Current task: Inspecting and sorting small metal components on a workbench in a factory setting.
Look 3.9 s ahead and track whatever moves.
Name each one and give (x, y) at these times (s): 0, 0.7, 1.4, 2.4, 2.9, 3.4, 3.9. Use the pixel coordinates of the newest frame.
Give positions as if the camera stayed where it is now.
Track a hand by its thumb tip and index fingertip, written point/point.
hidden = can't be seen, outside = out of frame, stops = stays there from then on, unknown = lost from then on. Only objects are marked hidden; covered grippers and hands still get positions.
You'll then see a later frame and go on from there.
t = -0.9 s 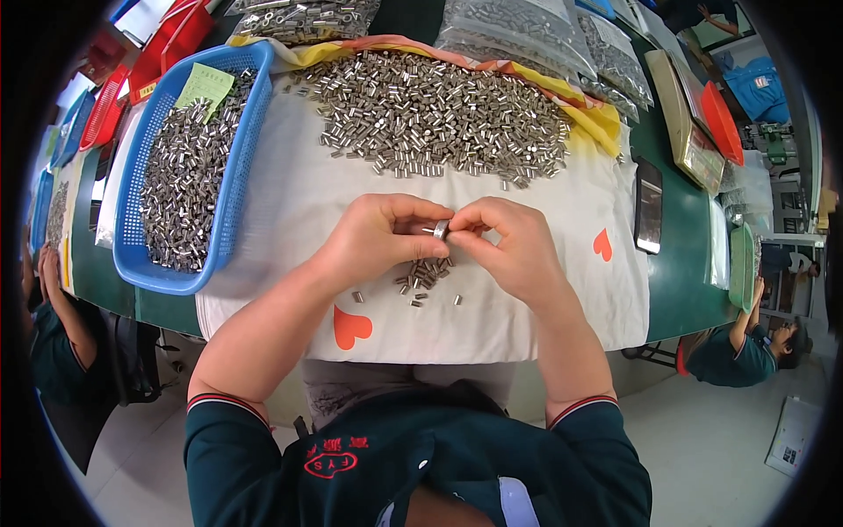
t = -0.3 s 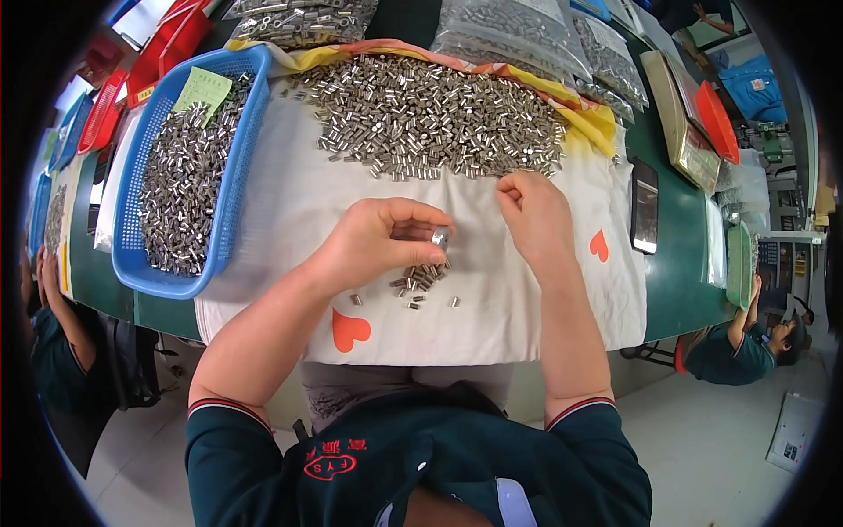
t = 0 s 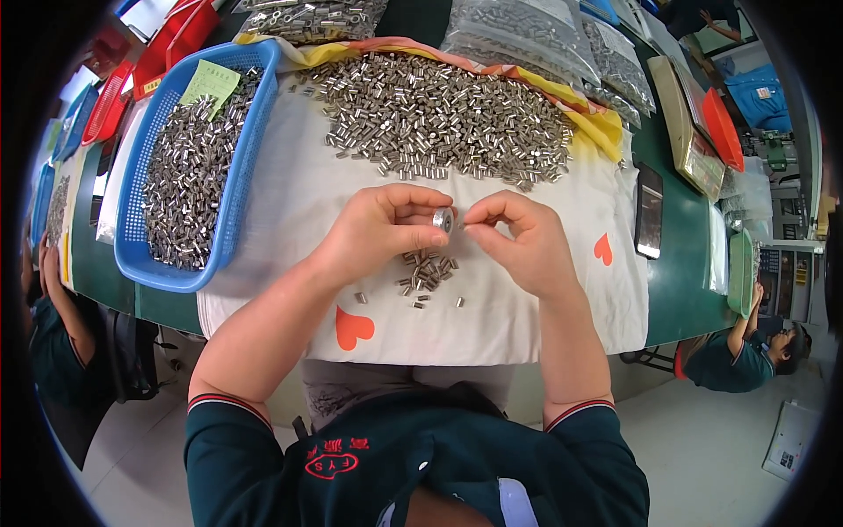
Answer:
silver ring gauge: (444, 220) (444, 222) (450, 245) (446, 225) (450, 244) (448, 225) (447, 226)
small metal sleeve: hidden hidden (500, 188) (453, 229) hidden hidden hidden
small metal sleeve: hidden hidden hidden (503, 183) (504, 184) (456, 226) hidden
left hand: (439, 237)/(446, 206) (440, 241)/(444, 210) (447, 263)/(456, 238) (445, 244)/(452, 214) (445, 262)/(456, 234) (444, 240)/(450, 210) (440, 244)/(443, 213)
right hand: (475, 223)/(474, 215) (462, 236)/(465, 231) (511, 193)/(516, 192) (466, 237)/(468, 225) (511, 193)/(516, 187) (469, 234)/(468, 227) (464, 234)/(467, 229)

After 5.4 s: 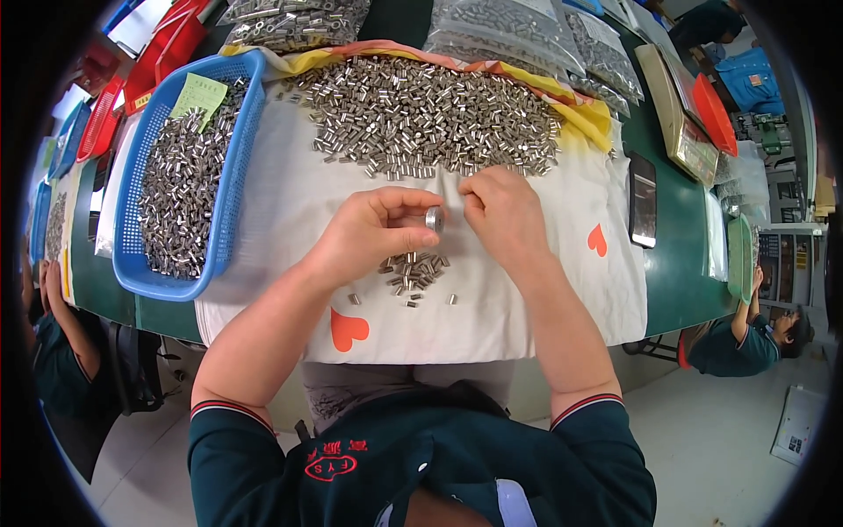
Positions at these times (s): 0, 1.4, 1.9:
small metal sleeve: hidden (474, 181) (440, 212)
right hand: (475, 195)/(470, 191) (482, 188)/(480, 183) (452, 219)/(450, 211)

